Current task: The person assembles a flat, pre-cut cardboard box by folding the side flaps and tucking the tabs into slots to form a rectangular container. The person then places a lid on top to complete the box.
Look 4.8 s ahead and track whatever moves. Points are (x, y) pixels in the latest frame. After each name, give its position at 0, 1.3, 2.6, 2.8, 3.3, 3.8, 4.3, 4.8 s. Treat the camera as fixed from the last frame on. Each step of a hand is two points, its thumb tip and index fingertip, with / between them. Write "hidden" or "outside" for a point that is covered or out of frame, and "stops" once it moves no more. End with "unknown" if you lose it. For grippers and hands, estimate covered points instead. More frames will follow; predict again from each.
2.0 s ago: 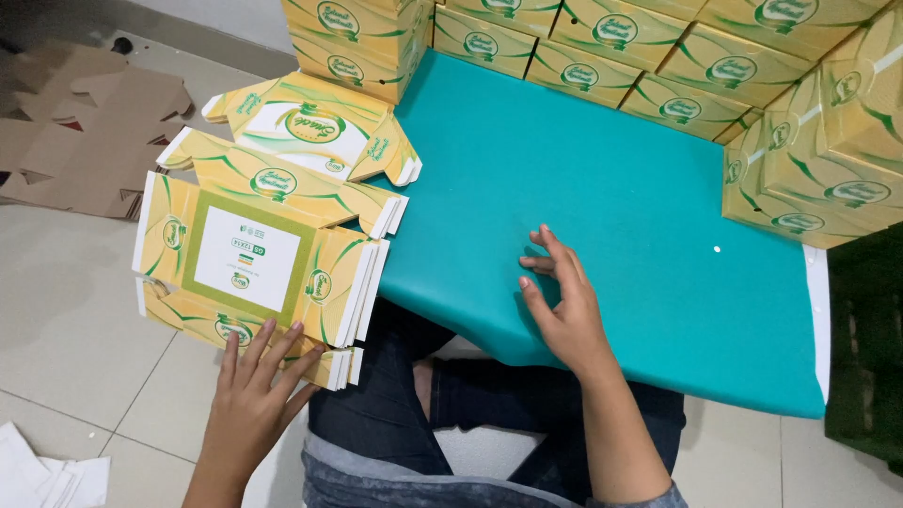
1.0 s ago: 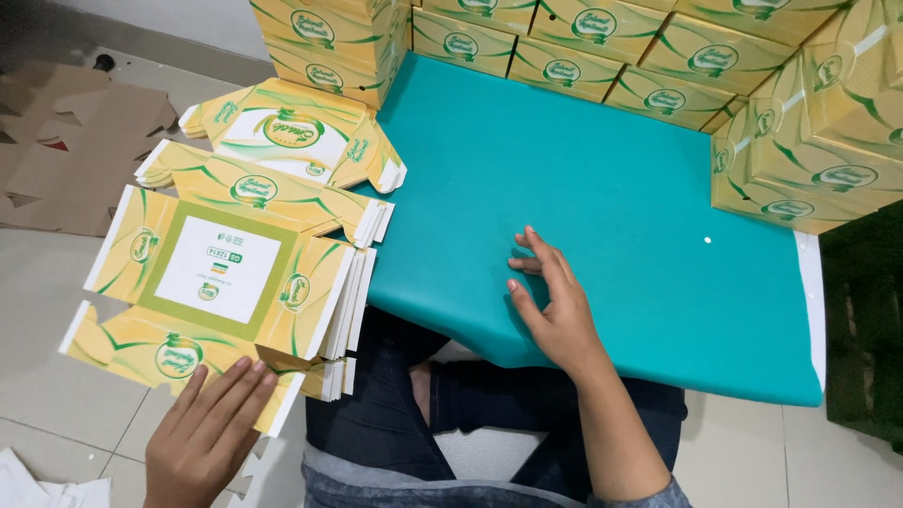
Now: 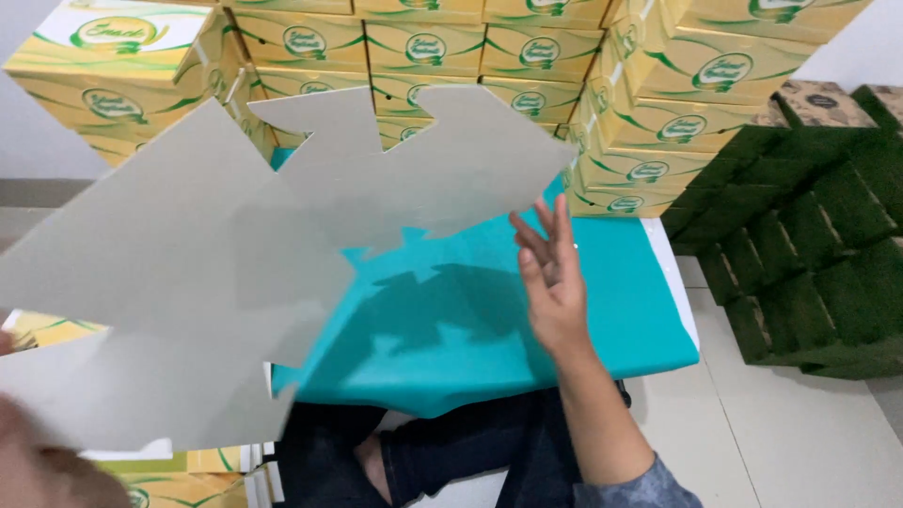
yellow and white die-cut cardboard box blank: hidden (433, 269) (445, 265) (444, 266) (441, 265) (446, 264) (443, 262) (446, 284)
right hand: (523, 256)/(558, 204) (489, 382)/(467, 362) (454, 381)/(456, 323) (471, 380)/(477, 323) (466, 391)/(468, 328) (441, 386)/(439, 318) (484, 353)/(465, 320) (498, 347)/(495, 343)

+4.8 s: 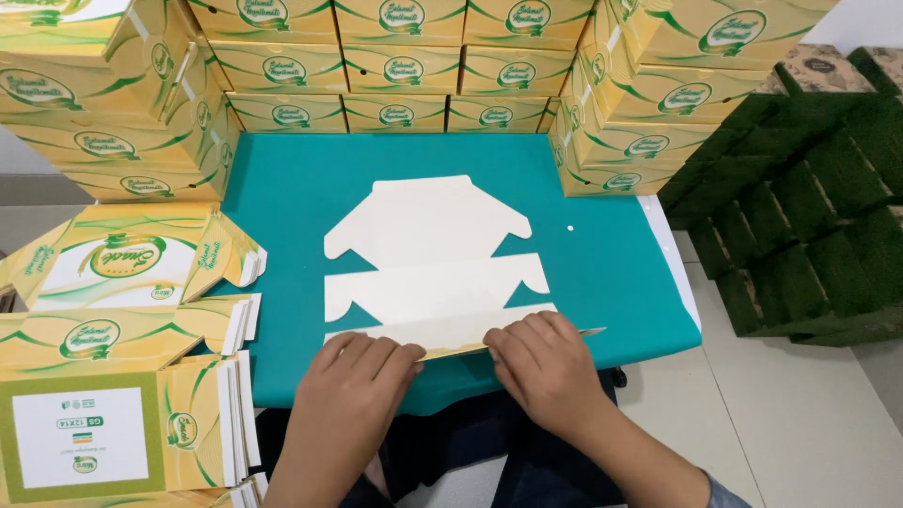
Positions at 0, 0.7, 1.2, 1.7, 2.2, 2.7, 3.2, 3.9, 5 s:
yellow and white die-cut cardboard box blank: (435, 278) (432, 270) (438, 268) (439, 266) (438, 266) (441, 265) (437, 267) (447, 299) (443, 265)
left hand: (417, 359)/(417, 354) (436, 296)/(415, 263) (434, 321)/(432, 277) (456, 377)/(428, 307) (429, 384)/(401, 316) (439, 395)/(402, 317) (433, 388)/(402, 315) (391, 372)/(279, 337) (451, 361)/(434, 315)
right hand: (494, 343)/(490, 339) (451, 265)/(445, 233) (428, 357)/(428, 299) (446, 356)/(446, 298) (504, 344)/(518, 291) (404, 371)/(401, 311) (474, 336)/(470, 275) (481, 291)/(473, 247) (457, 303)/(437, 265)

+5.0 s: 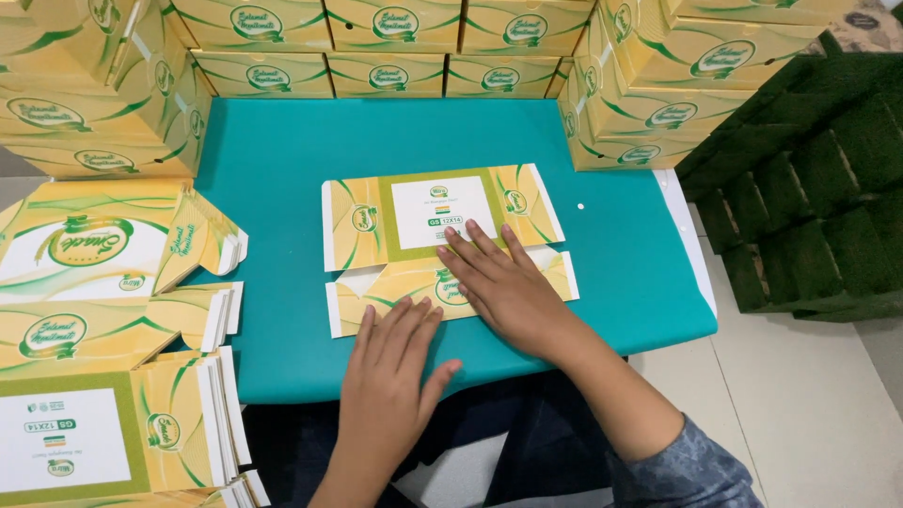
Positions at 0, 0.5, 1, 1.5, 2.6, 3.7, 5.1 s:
yellow and white die-cut cardboard box blank: (444, 250) (445, 250) (447, 253) (445, 253) (520, 247) (444, 269) (440, 269)
left hand: (455, 358)/(435, 308) (458, 382)/(422, 304) (465, 402)/(422, 304) (469, 402)/(444, 306) (470, 412)/(383, 325) (287, 412)/(290, 346) (355, 369)/(323, 323)
right hand: (459, 291)/(438, 249) (431, 367)/(421, 305) (504, 350)/(508, 294) (470, 343)/(468, 289) (584, 378)/(560, 358) (438, 388)/(418, 345) (385, 369)/(372, 332)

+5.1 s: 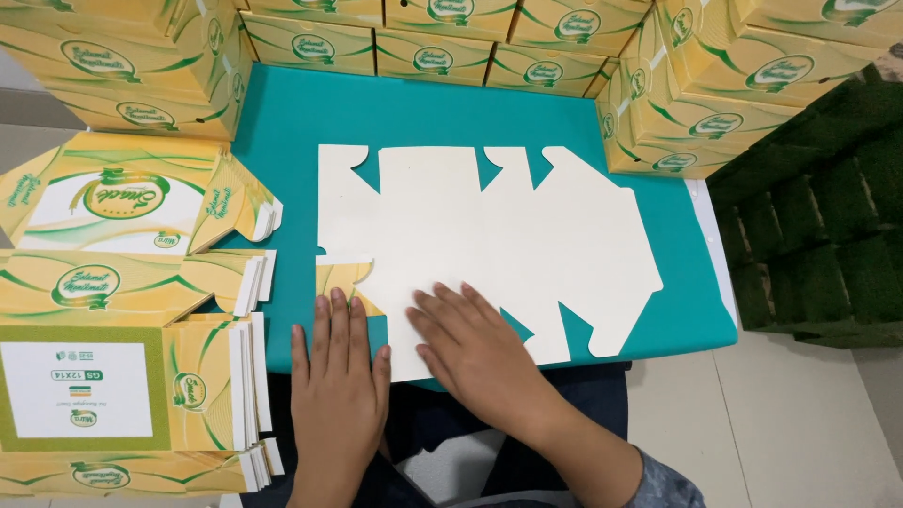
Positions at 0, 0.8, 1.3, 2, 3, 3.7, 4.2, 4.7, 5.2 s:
yellow and white die-cut cardboard box blank: (477, 257) (481, 257) (482, 257) (483, 249) (485, 244) stops
left hand: (385, 349)/(356, 299) (365, 353)/(360, 300) (377, 326)/(361, 300) (370, 341)/(362, 297) (410, 340)/(402, 290) (405, 343)/(402, 292) (405, 343)/(399, 291) (457, 342)/(438, 287) (512, 323)/(513, 275)
right hand: (416, 350)/(405, 313) (368, 349)/(369, 300) (370, 360)/(369, 303) (478, 335)/(469, 298) (429, 322)/(430, 277) (485, 343)/(482, 299) (410, 341)/(409, 292) (480, 341)/(493, 286) (548, 366)/(527, 321)

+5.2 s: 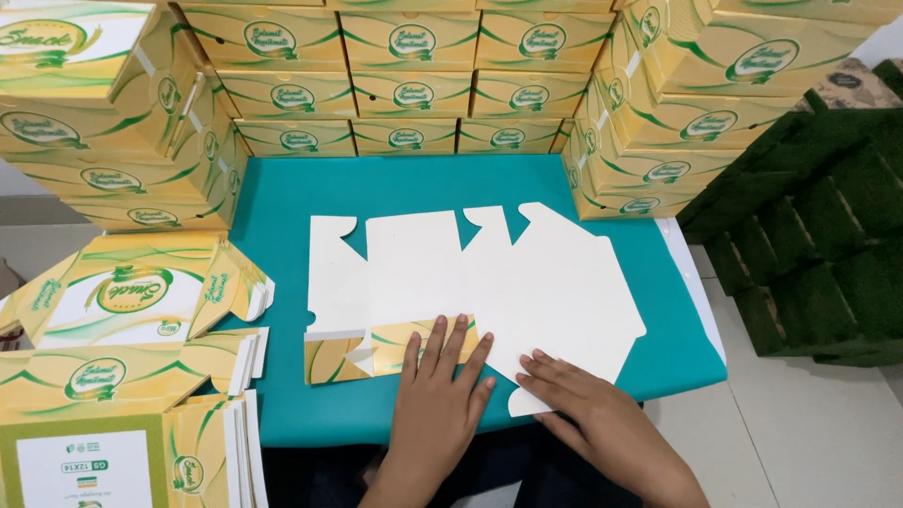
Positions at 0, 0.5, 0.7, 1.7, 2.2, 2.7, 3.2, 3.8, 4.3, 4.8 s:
left hand: (495, 379)/(492, 332) (503, 383)/(483, 325) (497, 384)/(502, 331) (505, 388)/(502, 334) (507, 390)/(504, 335) (505, 391)/(503, 337) (509, 404)/(487, 340) (561, 424)/(541, 357) (569, 420)/(538, 355) (562, 425)/(532, 355)
right hand: (536, 419)/(511, 375) (529, 365)/(523, 329) (514, 327)/(526, 288) (510, 390)/(506, 343) (504, 373)/(501, 331) (538, 412)/(530, 357) (591, 400)/(574, 378) (582, 342)/(584, 300) (568, 346)/(572, 311) (542, 380)/(531, 333)

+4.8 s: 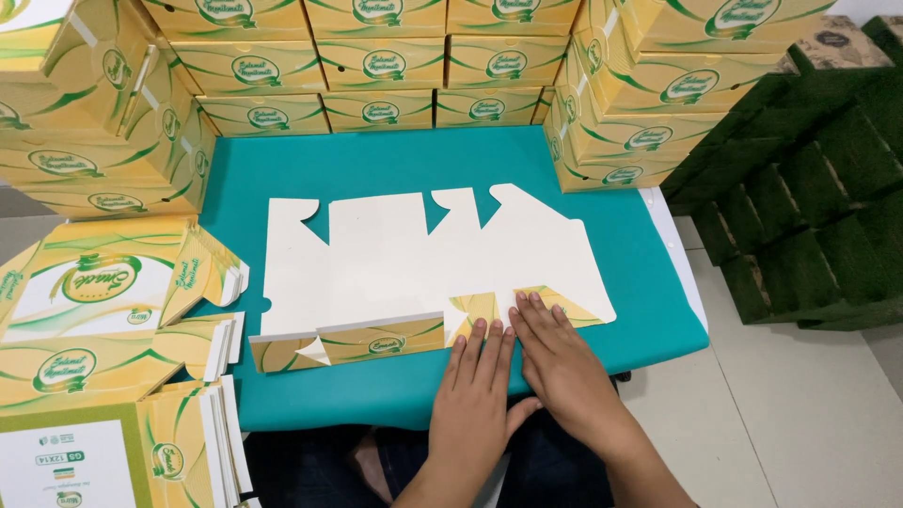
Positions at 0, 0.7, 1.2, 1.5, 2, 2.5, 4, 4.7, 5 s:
yellow and white die-cut cardboard box blank: (432, 277) (431, 279) (433, 277) (433, 278) (432, 278) (430, 279) (429, 278) (437, 327) (453, 307)
left hand: (543, 397)/(511, 329) (535, 402)/(513, 327) (536, 406)/(514, 326) (534, 406)/(514, 327) (534, 405)/(515, 328) (537, 402)/(527, 327) (535, 407)/(515, 331) (526, 450)/(497, 440) (487, 406)/(465, 390)
right hand: (522, 354)/(509, 307) (532, 352)/(549, 298) (548, 361)/(559, 302) (547, 359)/(560, 302) (548, 356)/(561, 302) (546, 355)/(561, 302) (603, 349)/(586, 299) (577, 488)/(543, 398) (569, 454)/(555, 426)

